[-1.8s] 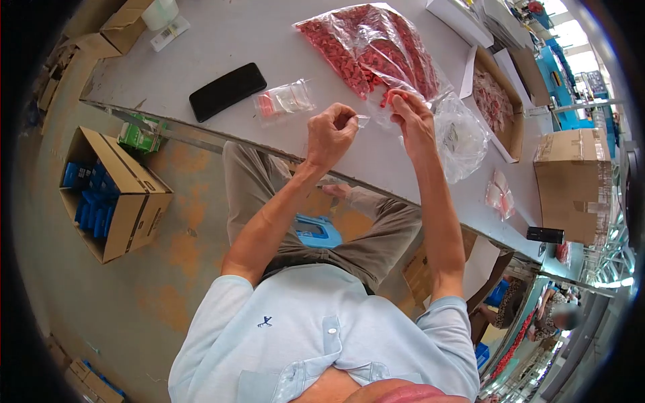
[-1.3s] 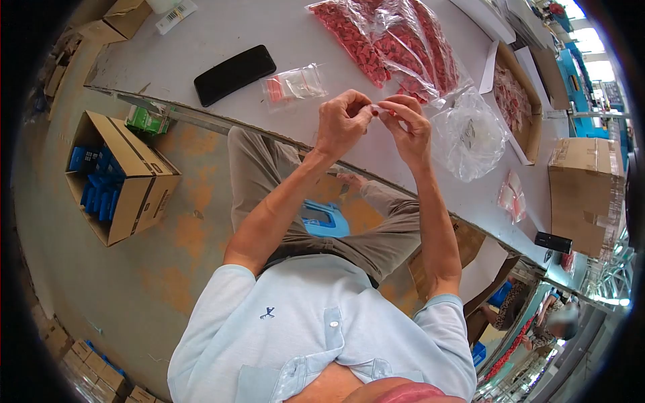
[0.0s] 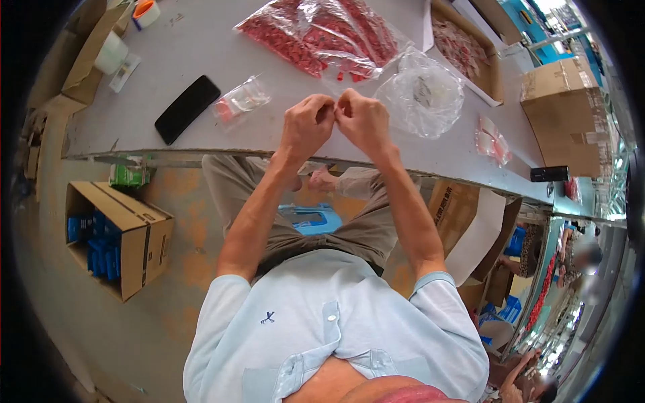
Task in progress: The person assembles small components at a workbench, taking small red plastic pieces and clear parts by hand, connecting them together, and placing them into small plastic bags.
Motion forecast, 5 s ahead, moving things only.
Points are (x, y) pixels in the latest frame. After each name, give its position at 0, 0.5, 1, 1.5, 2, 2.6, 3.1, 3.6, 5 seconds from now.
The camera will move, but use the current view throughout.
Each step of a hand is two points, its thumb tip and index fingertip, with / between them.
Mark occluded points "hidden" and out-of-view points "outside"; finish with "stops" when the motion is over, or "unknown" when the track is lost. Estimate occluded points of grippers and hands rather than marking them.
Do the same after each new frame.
small clear zip bag: hidden (336, 112) (340, 115) (338, 119) (341, 116) (344, 125) (476, 50) hidden hidden
small red plastic piece: hidden (335, 118) (340, 122) (338, 126) (341, 123) (345, 129) hidden hidden hidden
small red plastic piece: hidden (343, 120) (333, 123) (331, 125) (335, 121) (339, 129) hidden hidden hidden
left hand: (328, 103)/(329, 99) (325, 100)/(327, 104) (337, 111)/(336, 106) (336, 112)/(336, 108) (335, 111)/(336, 107) (336, 117)/(339, 114) (341, 113)/(340, 110) (290, 127)/(288, 123) (328, 115)/(325, 118)
right hand: (340, 108)/(344, 102) (341, 107)/(341, 103) (348, 111)/(347, 107) (348, 112)/(345, 111) (350, 110)/(348, 106) (352, 117)/(351, 115) (478, 65)/(474, 59) (325, 107)/(321, 106) (350, 117)/(357, 110)

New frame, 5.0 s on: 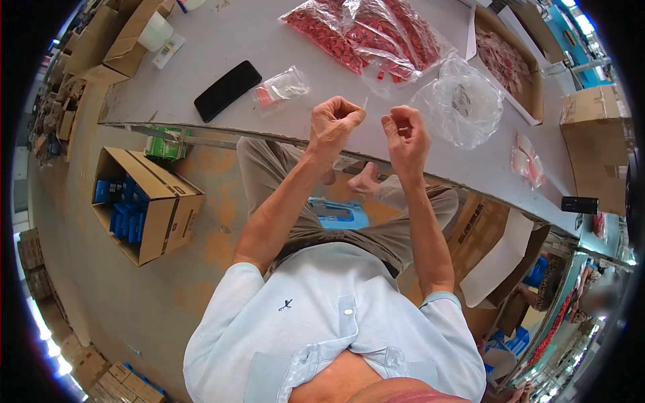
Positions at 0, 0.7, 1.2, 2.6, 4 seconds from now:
small clear zip bag: (364, 106) (376, 126) (380, 124) (385, 127) (393, 135)
left hand: (364, 111)/(360, 113) (377, 124)/(376, 122) (375, 126)/(375, 123) (381, 128)/(382, 125) (389, 135)/(390, 131)
right hand: (385, 115)/(393, 109) (385, 119)/(379, 120) (385, 123)/(383, 123) (394, 127)/(390, 125) (399, 134)/(399, 135)

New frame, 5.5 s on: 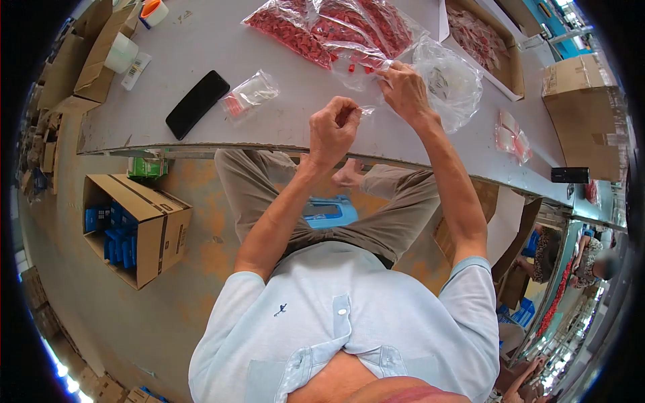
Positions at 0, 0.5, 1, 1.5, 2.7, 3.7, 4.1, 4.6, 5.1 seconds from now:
small clear zip bag: (366, 111) (365, 110) (373, 114) (408, 132) (400, 123) (393, 114) (395, 115) (389, 107) (354, 101)
left hand: (357, 111)/(356, 109) (357, 110)/(355, 108) (365, 114)/(362, 110) (401, 125)/(403, 121) (393, 117)/(392, 115) (387, 113)/(388, 112) (386, 113)/(388, 112) (370, 101)/(374, 102) (345, 99)/(347, 96)
right hand: (384, 79)/(380, 73) (379, 80)/(381, 78) (379, 120)/(379, 109) (421, 132)/(421, 128) (439, 87)/(437, 82) (395, 119)/(397, 111) (397, 123)/(400, 108) (409, 114)/(401, 112) (389, 91)/(386, 87)

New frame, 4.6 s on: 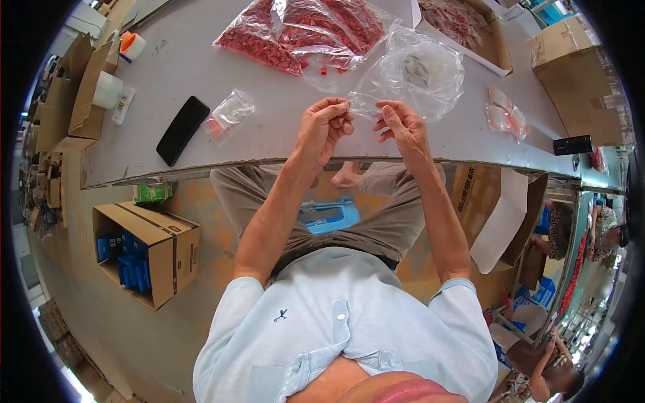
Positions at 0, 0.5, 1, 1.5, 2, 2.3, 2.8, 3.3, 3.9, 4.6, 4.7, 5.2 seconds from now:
small clear zip bag: (363, 105) (325, 105) (321, 103) (324, 104) (324, 105) (323, 109) (324, 105) (324, 104) (322, 104) (330, 110) (334, 111) (348, 121)
small red plastic piece: hidden hidden hidden (327, 112) (322, 106) (323, 109) (323, 105) (323, 104) (328, 108) (333, 112) (337, 116) (353, 124)
small red plastic piece: hidden hidden hidden hidden hidden hidden hidden hidden (321, 103) (329, 107) (334, 108) (351, 119)
left hand: (342, 102)/(346, 103) (316, 104)/(318, 101) (314, 103)/(314, 100) (314, 103)/(314, 101) (316, 107)/(317, 103) (316, 107)/(318, 104) (315, 104)/(317, 102) (315, 104)/(317, 101) (316, 104)/(317, 101) (317, 102)/(321, 103) (322, 104)/(324, 105) (339, 114)/(342, 114)
right hand: (383, 108)/(377, 107) (359, 88)/(357, 85) (319, 70)/(325, 61) (330, 115)/(330, 96) (328, 105)/(327, 104) (332, 105)/(334, 103) (336, 65)/(332, 52) (324, 63)/(327, 56) (329, 106)/(326, 101) (346, 110)/(346, 100) (343, 113)/(344, 101) (355, 118)/(354, 115)

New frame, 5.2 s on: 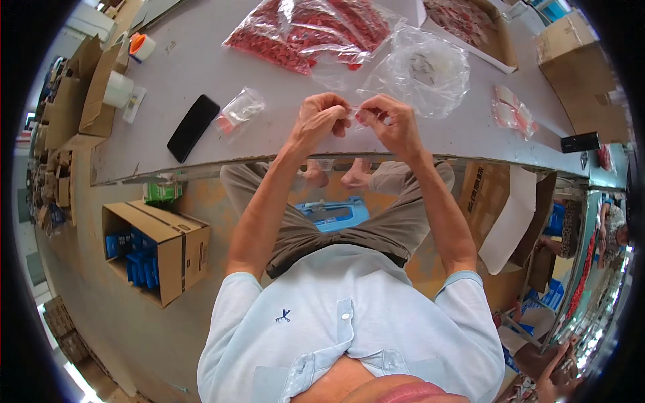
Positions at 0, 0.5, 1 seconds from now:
small red plastic piece: (361, 120) (366, 125) (368, 132)
small red plastic piece: (359, 115) (364, 117) (364, 127)
left hand: (347, 110)/(349, 110) (346, 99)/(345, 93) (359, 123)/(359, 112)
right hand: (362, 114)/(361, 111) (378, 112)/(375, 109) (374, 118)/(372, 114)

